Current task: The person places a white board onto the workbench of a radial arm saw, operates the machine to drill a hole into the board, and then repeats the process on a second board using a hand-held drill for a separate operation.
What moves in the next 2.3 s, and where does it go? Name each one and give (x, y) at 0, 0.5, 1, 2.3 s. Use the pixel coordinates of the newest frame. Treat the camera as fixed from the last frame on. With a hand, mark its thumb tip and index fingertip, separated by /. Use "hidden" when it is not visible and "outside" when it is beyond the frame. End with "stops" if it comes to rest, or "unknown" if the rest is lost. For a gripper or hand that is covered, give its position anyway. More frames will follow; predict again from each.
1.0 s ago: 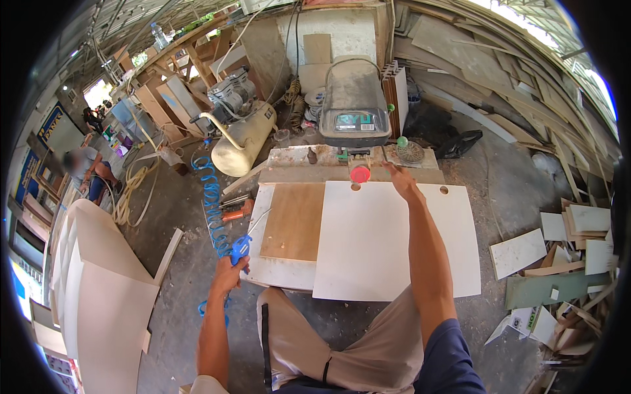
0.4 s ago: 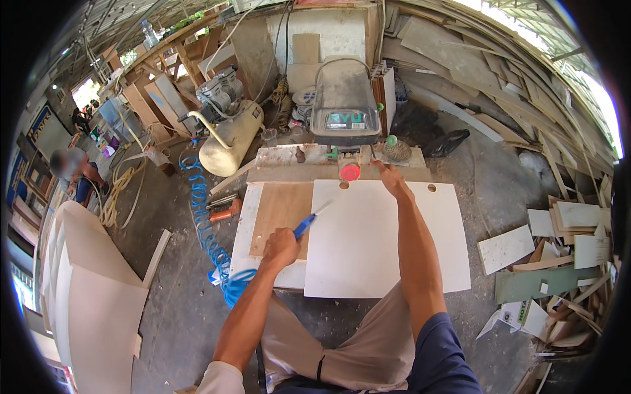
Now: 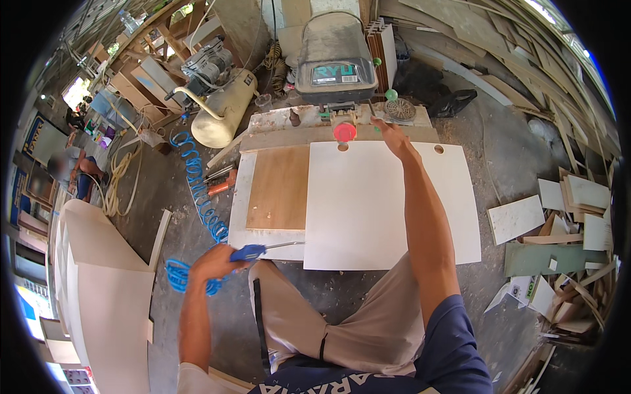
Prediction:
blue air blow gun: (249, 253) (212, 263) (231, 302) (245, 306)
white board with two holes: (391, 205) (391, 205) (391, 205) (397, 221)
blue coiled air hose: (200, 202) (204, 203) (210, 208) (208, 216)
left hand: (249, 268)/(243, 266) (219, 275)/(216, 281) (234, 309)/(222, 297) (336, 269)/(335, 268)
right hand: (374, 118)/(373, 118) (378, 118)/(378, 119) (385, 110)/(385, 111) (378, 115)/(374, 121)

